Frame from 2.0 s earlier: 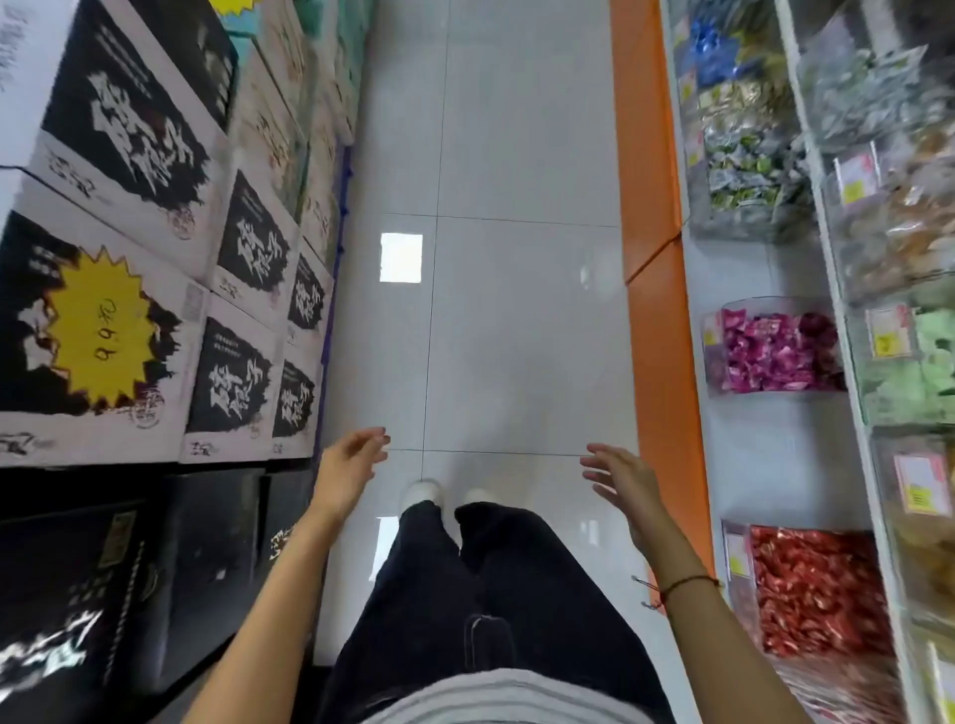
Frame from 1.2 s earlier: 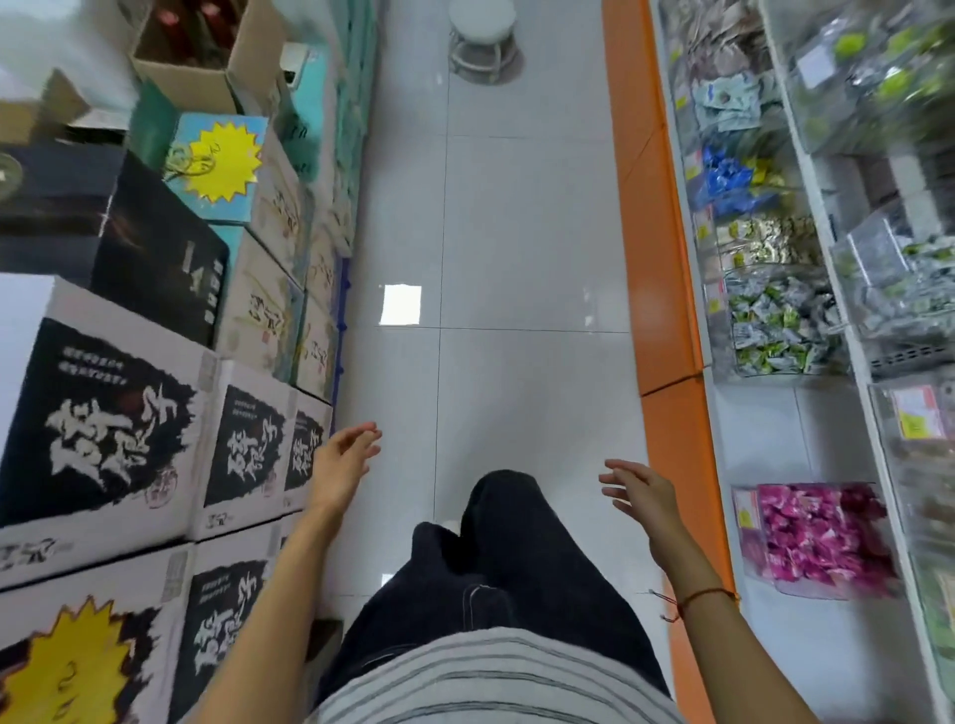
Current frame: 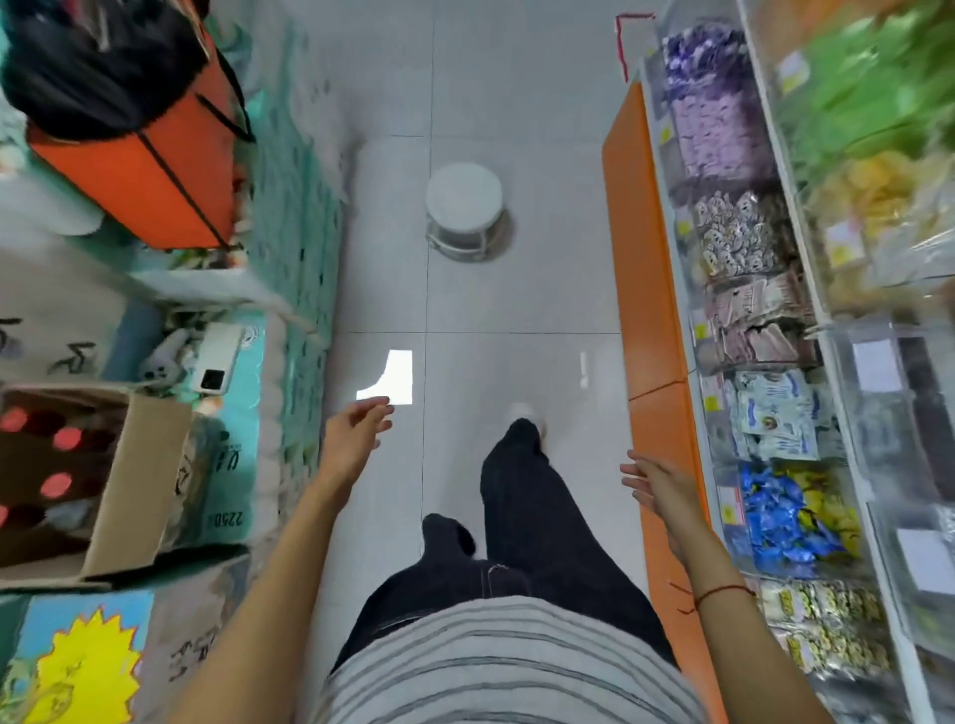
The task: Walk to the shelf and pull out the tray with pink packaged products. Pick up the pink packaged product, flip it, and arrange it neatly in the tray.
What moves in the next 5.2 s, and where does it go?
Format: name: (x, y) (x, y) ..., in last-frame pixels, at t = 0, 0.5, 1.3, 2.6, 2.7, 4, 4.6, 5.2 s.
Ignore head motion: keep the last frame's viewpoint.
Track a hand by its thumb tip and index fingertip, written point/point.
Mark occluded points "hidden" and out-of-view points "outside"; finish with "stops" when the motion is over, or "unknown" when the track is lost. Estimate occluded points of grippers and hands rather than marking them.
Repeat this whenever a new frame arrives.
clear plastic tray of pink packets: (719, 137) (719, 137) (719, 137) (710, 149) (712, 144) (691, 161) (694, 160) (699, 171)
left hand: (384, 406)/(391, 399) (428, 187)/(431, 190) outside/(635, 10) (691, 106)/(705, 100) (690, 102)/(700, 103) (671, 91)/(679, 93) (675, 90)/(689, 83) (674, 89)/(684, 92)
right hand: (641, 465)/(625, 456) (628, 196)/(616, 196) (718, 92)/(709, 105) (690, 150)/(705, 149) (695, 147)/(707, 148) (688, 172)/(691, 176) (692, 141)/(711, 139) (661, 102)/(665, 105)

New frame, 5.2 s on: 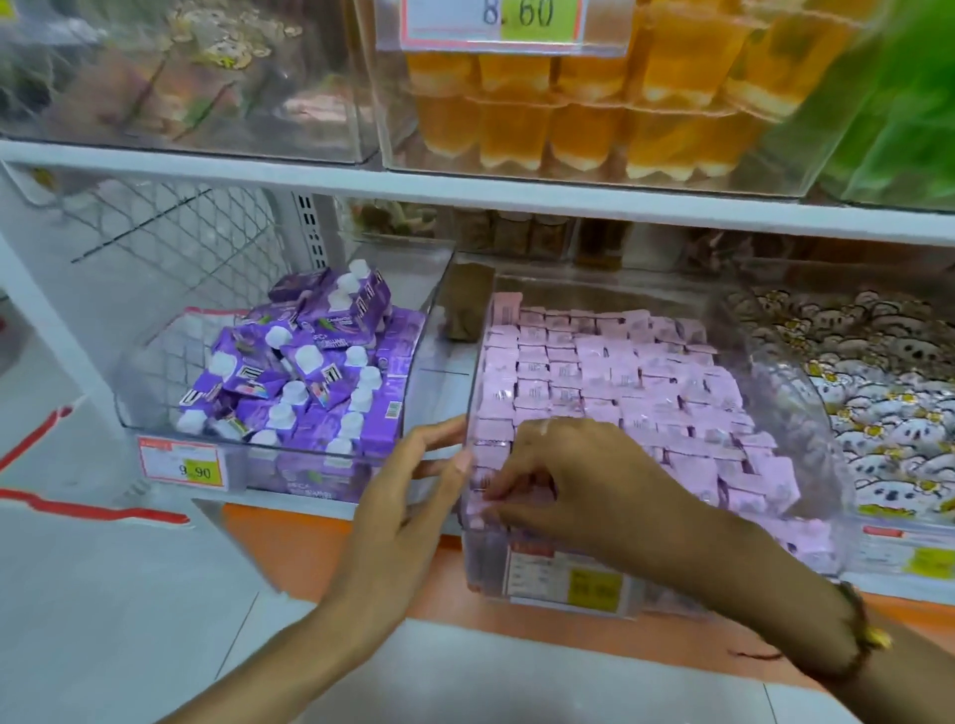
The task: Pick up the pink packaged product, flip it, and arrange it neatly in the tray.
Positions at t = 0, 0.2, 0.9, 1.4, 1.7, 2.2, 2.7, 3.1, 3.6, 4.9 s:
pink snack bar packet: hidden hidden (469, 505) (460, 454) (460, 440) (493, 521) hidden hidden hidden hidden
left hand: (471, 452)/(480, 424) (467, 453)/(469, 441) (485, 574)/(461, 469) (455, 442)/(442, 433) (449, 434)/(422, 383) (511, 525)/(503, 458) (509, 520)/(501, 486) (481, 499)/(459, 434) (493, 477)/(469, 427) (504, 411)/(517, 389)
right hand: (474, 503)/(473, 488) (478, 475)/(481, 477) (573, 415)/(534, 439) (506, 465)/(508, 427) (490, 508)/(511, 441) (522, 491)/(517, 498) (536, 518)/(517, 499) (505, 455)/(484, 436) (484, 434)/(489, 443) (640, 370)/(605, 339)

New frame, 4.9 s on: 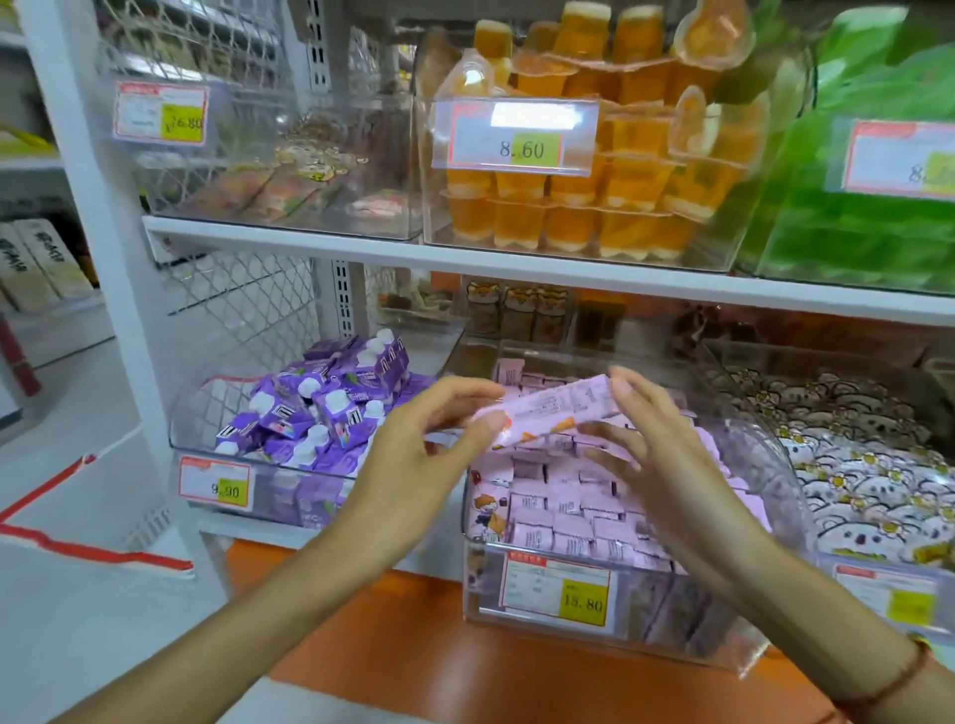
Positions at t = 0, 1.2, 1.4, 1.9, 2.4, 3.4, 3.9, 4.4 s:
pink snack bar packet: (549, 411) (502, 454) (511, 453) hidden hidden hidden hidden hidden
pink snack bar packet: hidden hidden hidden hidden hidden (532, 459) (509, 453) (619, 429)
left hand: (505, 414)/(516, 399) (510, 449)/(538, 398) (526, 434)/(552, 390) (503, 468)/(506, 458) (498, 521)/(507, 507) (530, 507)/(540, 434) (508, 446)/(499, 424) (553, 540)/(568, 489)
right hand: (611, 387)/(588, 374) (506, 528)/(510, 499) (506, 525)/(511, 492) (496, 519)/(506, 485) (518, 518)/(522, 513) (600, 423)/(579, 435) (540, 457)/(519, 441) (618, 409)/(635, 393)

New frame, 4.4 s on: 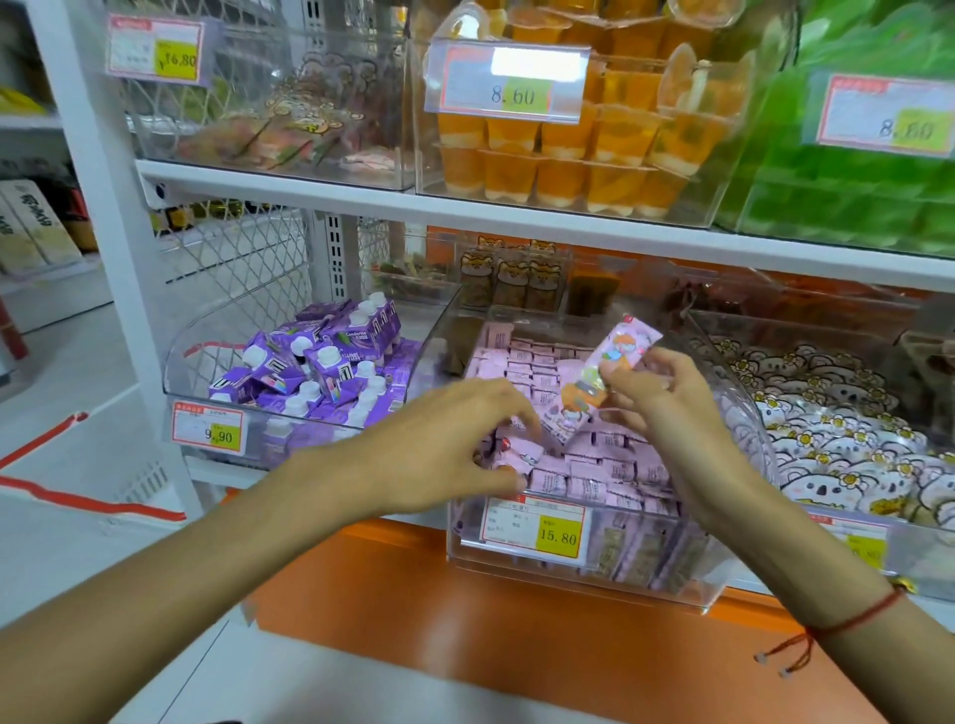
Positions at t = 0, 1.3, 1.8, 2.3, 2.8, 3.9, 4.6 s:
pink snack bar packet: (600, 379) (516, 470) hidden hidden hidden hidden hidden
pink snack bar packet: hidden hidden hidden hidden hidden (546, 361) (578, 366)
left hand: (532, 477)/(548, 431) (495, 469)/(519, 433) (517, 478)/(527, 462) (533, 438)/(527, 426) (527, 402)/(522, 403) (515, 389)/(519, 350) (486, 399)/(500, 364)
right hand: (598, 358)/(616, 346) (533, 464)/(507, 437) (540, 464)/(522, 457) (552, 460)/(539, 440) (547, 455)/(539, 441) (627, 325)/(551, 374) (605, 355)/(614, 342)

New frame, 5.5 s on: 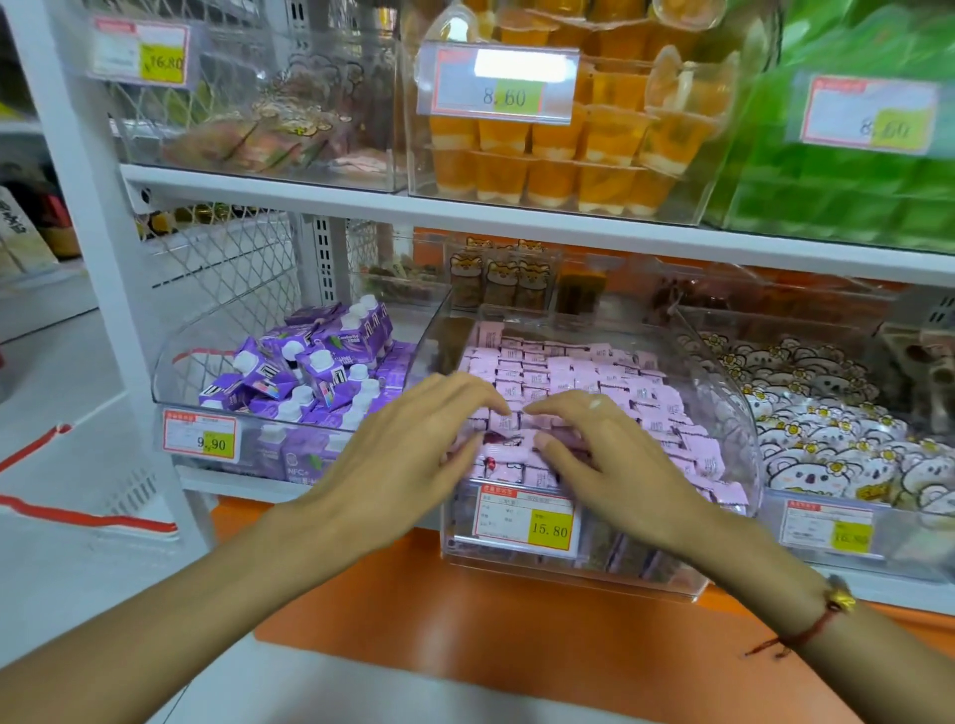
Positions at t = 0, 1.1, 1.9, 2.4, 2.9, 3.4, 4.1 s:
pink snack bar packet: hidden hidden (544, 451) (618, 358) (567, 396) (589, 392) (572, 369)
left hand: (485, 436)/(508, 408) (552, 455)/(547, 452) (548, 413)/(536, 411) (514, 449)/(524, 437) (577, 447)/(554, 380) (526, 388)/(518, 382) (520, 453)/(530, 406)
right hand: (534, 430)/(521, 411) (563, 471)/(564, 456) (531, 469)/(540, 426) (647, 330)/(634, 339) (627, 366)/(578, 382) (614, 402)/(621, 378) (567, 414)/(592, 406)

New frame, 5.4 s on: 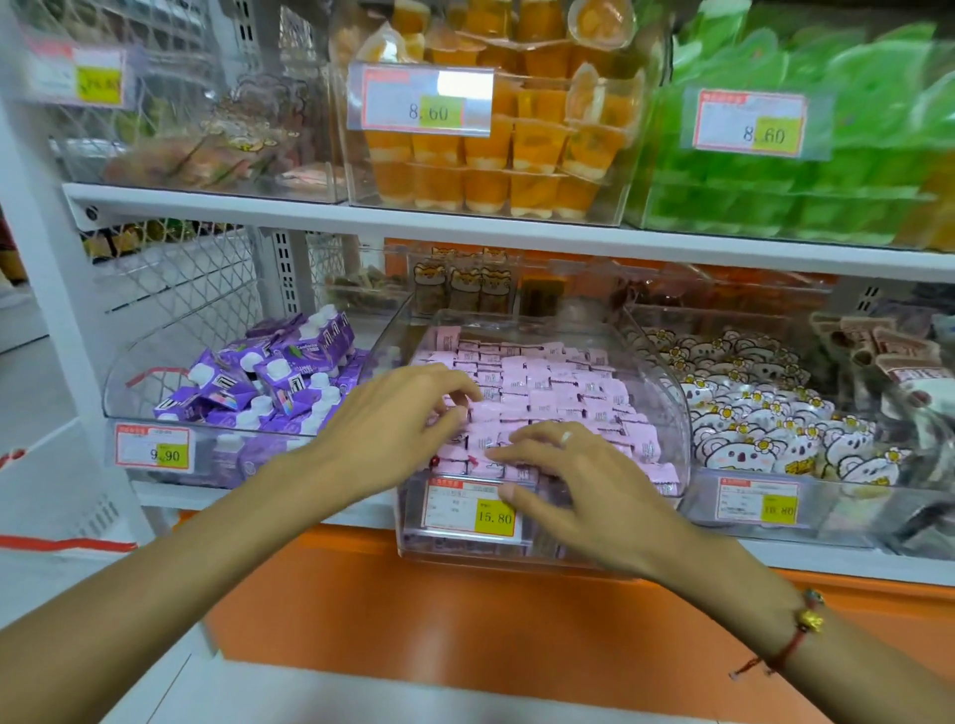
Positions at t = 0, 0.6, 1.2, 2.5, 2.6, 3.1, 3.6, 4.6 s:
pink snack bar packet: hidden hidden (438, 370) (545, 384) (516, 400) hidden hidden hidden
left hand: (470, 404)/(487, 394) (495, 418)/(490, 420) (386, 321)/(389, 329) (486, 463)/(496, 431) (477, 464)/(495, 433) (464, 458)/(487, 438) (487, 444)/(505, 417) (491, 453)/(499, 444)
right hand: (496, 484)/(481, 447) (501, 490)/(481, 446) (526, 419)/(514, 393) (562, 370)/(578, 365) (528, 379)/(543, 369) (462, 421)/(465, 386) (531, 420)/(519, 403) (545, 389)/(542, 396)

